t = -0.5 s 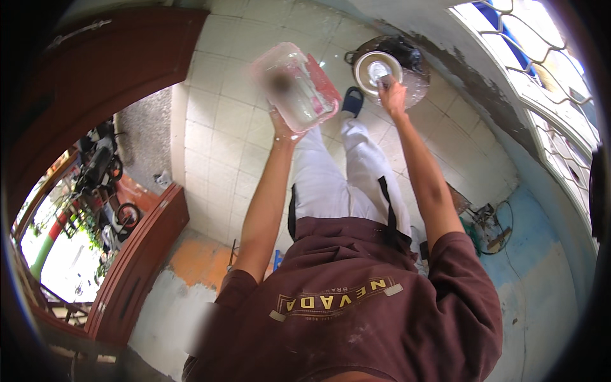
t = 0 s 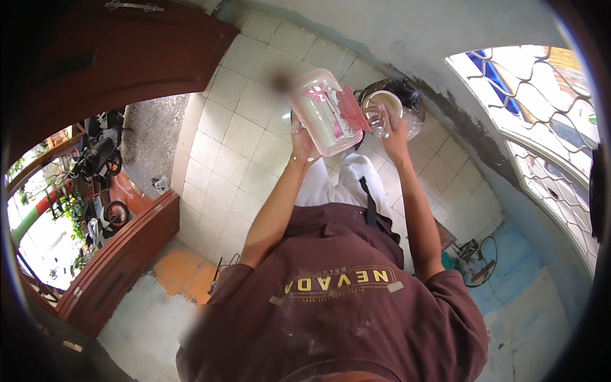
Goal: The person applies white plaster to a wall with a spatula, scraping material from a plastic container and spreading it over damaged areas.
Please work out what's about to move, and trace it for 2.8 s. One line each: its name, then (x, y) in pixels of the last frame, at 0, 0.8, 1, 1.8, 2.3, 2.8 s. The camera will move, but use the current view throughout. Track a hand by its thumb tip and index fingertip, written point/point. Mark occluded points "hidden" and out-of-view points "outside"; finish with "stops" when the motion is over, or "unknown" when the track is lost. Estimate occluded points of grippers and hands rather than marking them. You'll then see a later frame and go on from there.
pink plastic plaster container: (325, 113) (287, 66) (279, 60) (263, 58) (255, 61) (260, 64)
red spatula: (353, 110) (290, 57) (275, 52) (253, 57) (254, 58) (255, 62)
left hand: (293, 110)/(319, 102) (254, 54)/(294, 44) (244, 51)/(288, 40) (228, 51)/(271, 38) (221, 53)/(267, 41) (228, 57)/(268, 45)
right hand: (375, 109)/(372, 102) (294, 72)/(299, 50) (275, 64)/(285, 44) (252, 68)/(263, 56) (252, 65)/(265, 57) (257, 74)/(267, 66)

